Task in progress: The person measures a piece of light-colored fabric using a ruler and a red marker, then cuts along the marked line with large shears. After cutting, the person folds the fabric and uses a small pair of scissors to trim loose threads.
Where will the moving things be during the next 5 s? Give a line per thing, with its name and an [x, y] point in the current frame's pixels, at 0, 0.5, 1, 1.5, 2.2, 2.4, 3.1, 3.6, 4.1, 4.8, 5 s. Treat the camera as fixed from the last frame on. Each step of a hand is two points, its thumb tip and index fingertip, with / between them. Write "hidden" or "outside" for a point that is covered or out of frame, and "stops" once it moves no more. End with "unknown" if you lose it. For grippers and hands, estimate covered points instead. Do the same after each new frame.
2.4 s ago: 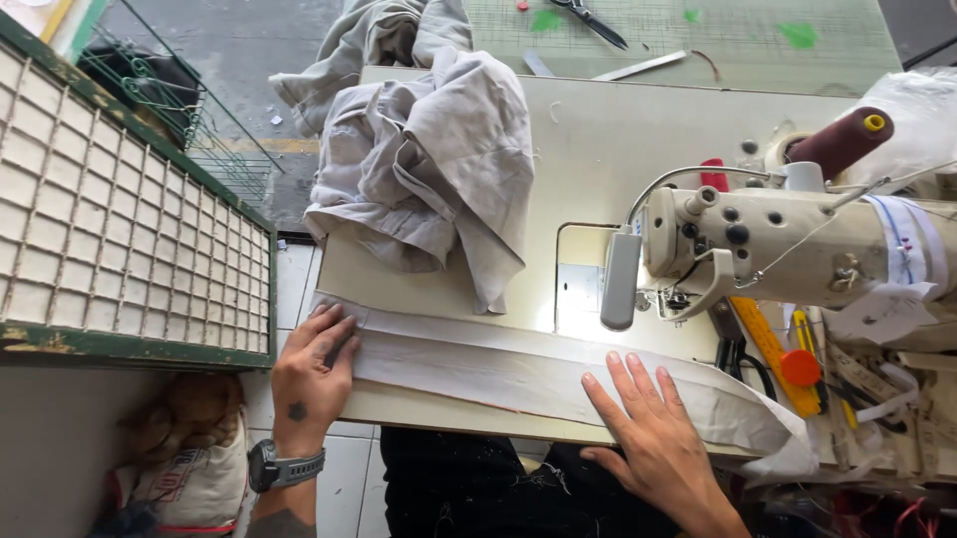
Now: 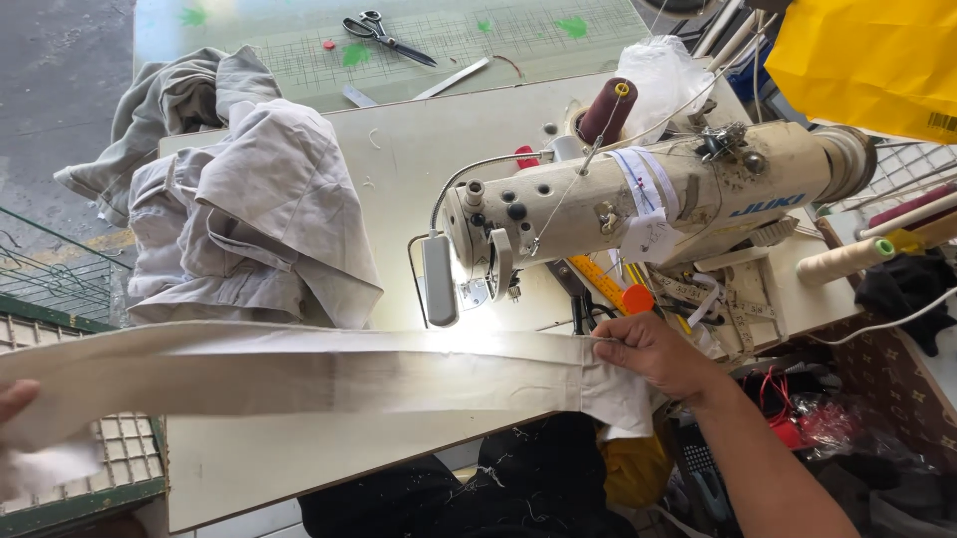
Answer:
long light gray fabric strip: [321, 374] [336, 356] [348, 360] [335, 342] [320, 361] [325, 360] [324, 367] [341, 377] [332, 380] stops
left hand: [45, 391]/[70, 395] [446, 436]/[457, 363] [354, 331]/[366, 301] [289, 310]/[292, 281] [407, 394]/[405, 365] [420, 389]/[414, 366] [436, 428]/[419, 366] [439, 435]/[434, 421] [422, 420]/[419, 430] [412, 425]/[403, 415] [452, 409]/[436, 382]
right hand: [591, 350]/[583, 363] [494, 388]/[464, 378] [488, 369]/[485, 370] [495, 399]/[497, 385] [472, 388]/[454, 371] [458, 386]/[464, 353] [443, 410]/[428, 399] [486, 356]/[478, 372] [445, 405]/[434, 403] [465, 372]/[463, 385] [458, 380]/[458, 401]

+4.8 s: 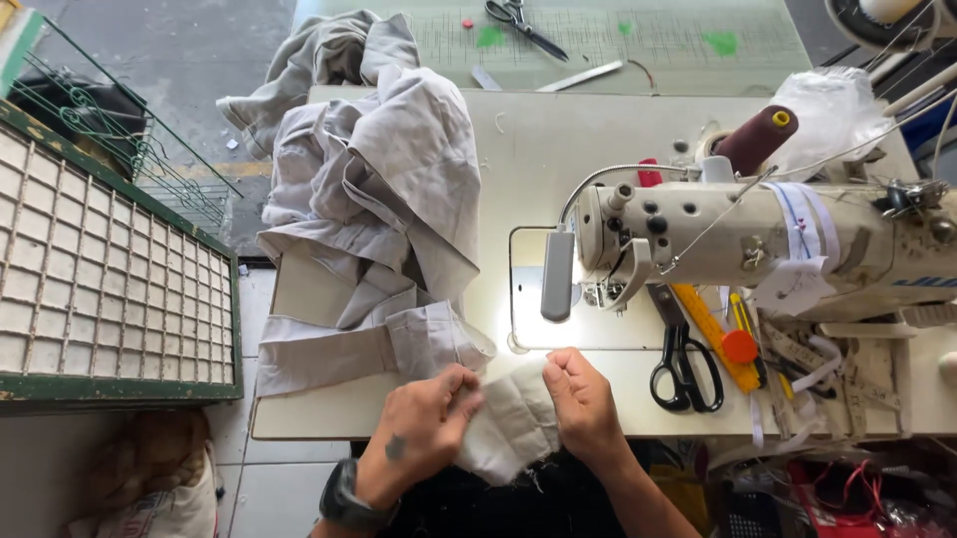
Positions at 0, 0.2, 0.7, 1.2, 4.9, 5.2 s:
long light gray fabric strip: [426, 341] [418, 344] [414, 339] [412, 341] [281, 492] outside
light gray trousers: [377, 179] [377, 179] [377, 179] [377, 179] [392, 310] [379, 314]
left hand: [489, 404]/[480, 391] [536, 400]/[525, 370] [479, 338]/[478, 360] [484, 354]/[488, 364] [469, 460]/[483, 414] [256, 382]/[222, 369]
right hand: [547, 367]/[541, 379] [542, 374]/[534, 393] [531, 384]/[534, 398] [517, 381]/[509, 373] [483, 410]/[470, 362] [527, 416]/[512, 385]

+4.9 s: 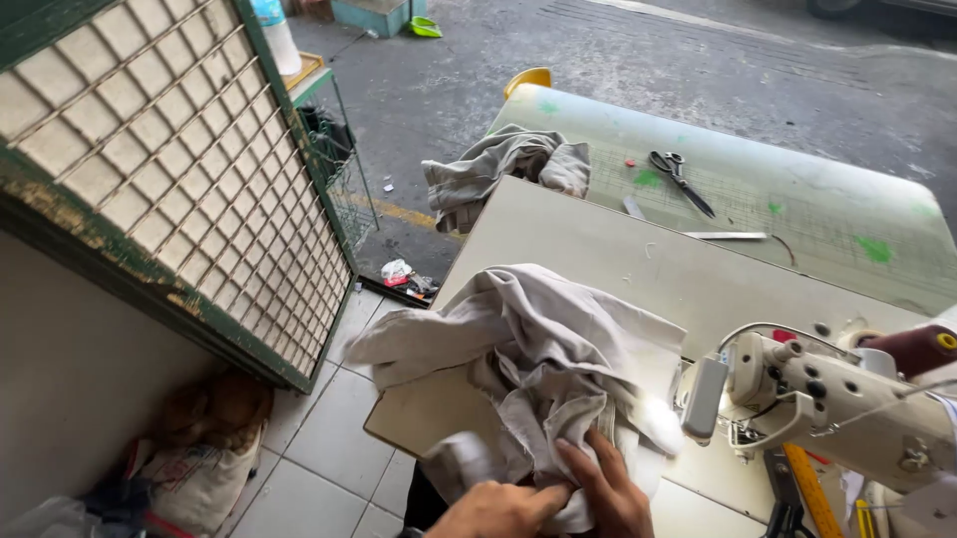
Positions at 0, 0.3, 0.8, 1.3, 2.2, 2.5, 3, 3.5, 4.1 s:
long light gray fabric strip: [461, 463] [409, 505] [434, 498] [421, 511] [464, 524] stops
light gray trousers: [531, 366] [528, 364] [582, 246] [577, 303] [553, 312] [545, 329] [531, 339] [538, 342] [527, 338]
left hand: [546, 532]/[570, 495] [387, 381]/[360, 361] [365, 400]/[374, 409] [340, 392]/[351, 381] [317, 443]/[333, 430] [351, 486]/[391, 461] [443, 470]/[441, 463] [447, 485]/[441, 462] [369, 410]/[367, 385]
right hand: [564, 493]/[568, 442] [607, 518]/[605, 479] unknown

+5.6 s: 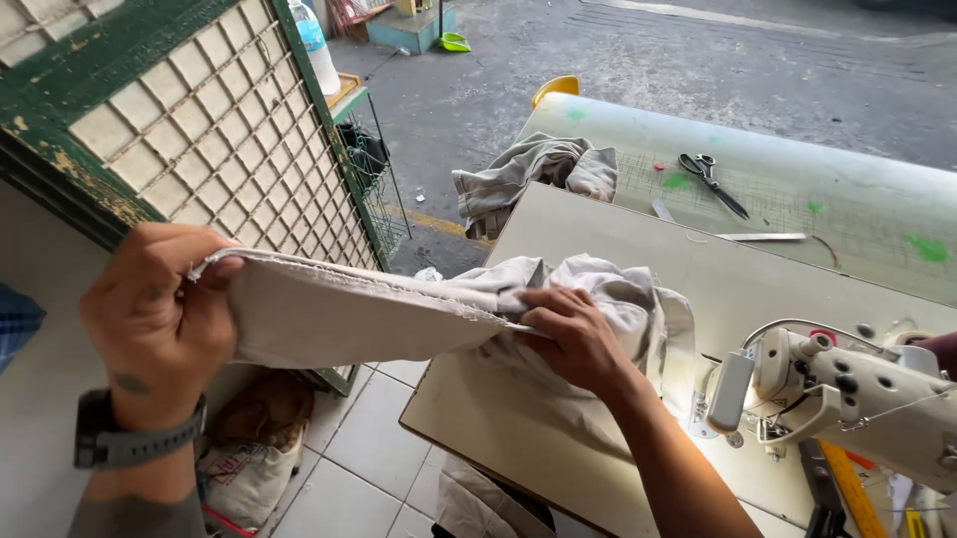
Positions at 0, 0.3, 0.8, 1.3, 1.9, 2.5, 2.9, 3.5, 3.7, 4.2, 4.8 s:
light gray trousers: [546, 321] [552, 323] [540, 332] [542, 332] [565, 324] [577, 303] [590, 306] [587, 325] stops
small black thread snips: hidden hidden hidden hidden hidden hidden hidden [661, 470] [631, 436] [634, 432] [630, 427]
left hand: [220, 243]/[229, 253] [194, 281]/[198, 275] [392, 363]/[377, 337] [521, 401]/[524, 403] [605, 392]/[609, 399] [611, 365]/[608, 364] [608, 391]/[611, 387] [614, 411]/[621, 416] [614, 410]/[620, 417] [618, 413]/[620, 421] [614, 413]/[615, 427]
right hand: [519, 335]/[524, 327] [529, 316]/[542, 325] [560, 405]/[564, 375] [565, 395]/[560, 396] [609, 398]/[596, 397] outside outside [650, 473]/[660, 454] [624, 441]/[633, 433] [630, 433]/[639, 426] [623, 428]/[634, 421]

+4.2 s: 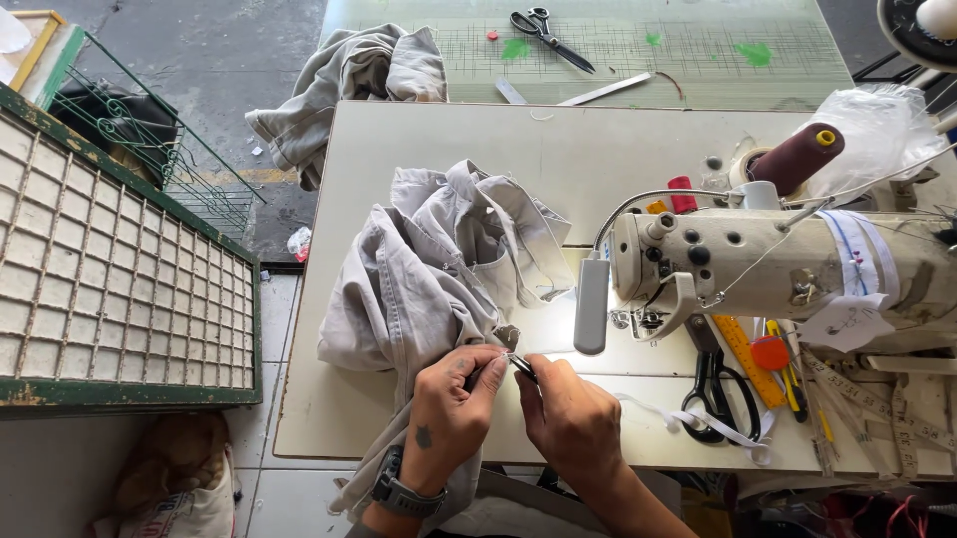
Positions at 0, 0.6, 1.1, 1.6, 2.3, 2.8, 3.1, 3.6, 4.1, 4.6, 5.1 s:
light gray trousers: [437, 273] [436, 276] [433, 280] [426, 285] stops
small black thread snips: [525, 369] [520, 366] [534, 362] [529, 407] [540, 359] [512, 373] [508, 371] [498, 370] [527, 384] [529, 351] [492, 373]
left hand: [500, 362]/[507, 366] [496, 364]/[503, 375] [449, 382]/[450, 396] [487, 407]/[475, 415] [478, 365]/[479, 364] [478, 358]/[485, 359] [483, 363]/[488, 361] [481, 366]/[485, 369] [483, 380]/[486, 372] [461, 375]/[462, 391] [467, 367]/[476, 370]
right hand: [521, 373]/[529, 359] [512, 371]/[522, 357] [498, 372]/[511, 371] [501, 398]/[500, 395] [509, 358]/[519, 329] [502, 376]/[511, 360] [503, 369]/[508, 357] [502, 365]/[504, 358] [496, 388]/[512, 360] [492, 360]/[510, 364] [488, 375]/[493, 366]

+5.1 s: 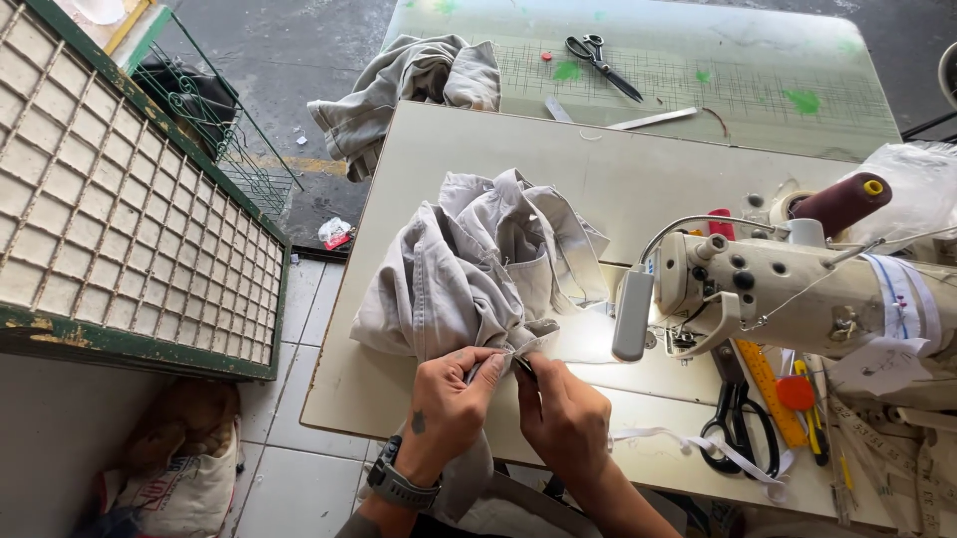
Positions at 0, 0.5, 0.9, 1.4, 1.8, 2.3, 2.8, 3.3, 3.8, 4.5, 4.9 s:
light gray trousers: [471, 272] [470, 272] [470, 274] [468, 273] [468, 273] [468, 273] [472, 273] [467, 277] [480, 273] [492, 258] [494, 261]
small black thread snips: [525, 368] [522, 363] [514, 360] [517, 364] [517, 364] [516, 362] [560, 359] [557, 362] [587, 374] [578, 361] [588, 362]
left hand: [502, 359]/[508, 364] [501, 361]/[508, 364] [498, 363]/[505, 362] [500, 367]/[506, 359] [501, 368]/[507, 359] [502, 364]/[507, 372] [509, 351]/[512, 365] [508, 356]/[512, 370] [500, 359]/[503, 306] [541, 335]/[524, 339] [539, 330]/[530, 342]
right hand: [521, 369]/[527, 361] [520, 365]/[526, 356] [519, 359]/[522, 359] [516, 365]/[524, 361] [519, 365]/[525, 357] [521, 361]/[526, 353] [562, 369]/[550, 340] [553, 357]/[540, 332] [555, 376]/[560, 375] [544, 356]/[543, 344] [568, 363]/[580, 336]

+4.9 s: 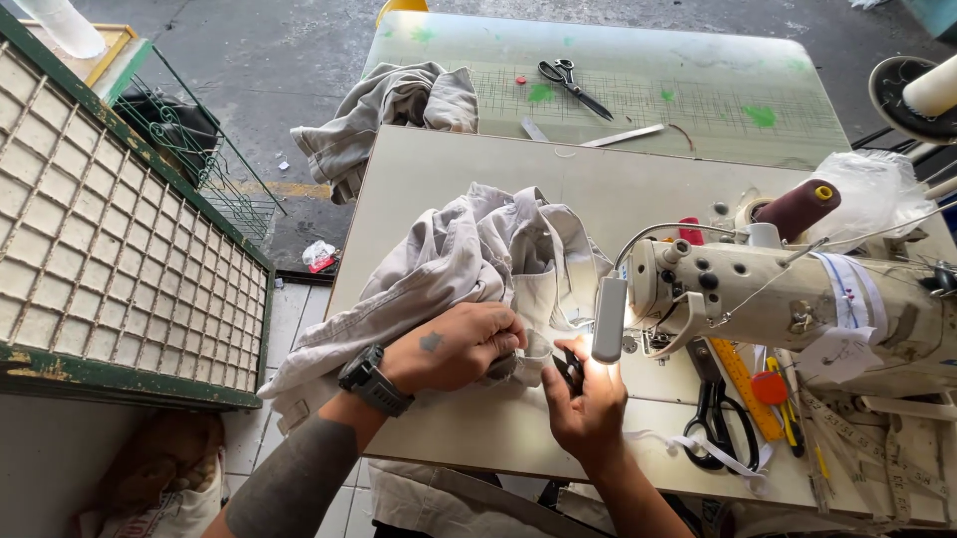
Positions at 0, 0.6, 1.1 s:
small black thread snips: [570, 369] [538, 360] [549, 361]
left hand: [521, 340]/[514, 353] [518, 327]/[499, 339] [512, 317]/[497, 335]
right hand: [551, 371]/[561, 345] [507, 350]/[515, 368] [530, 360]/[530, 368]

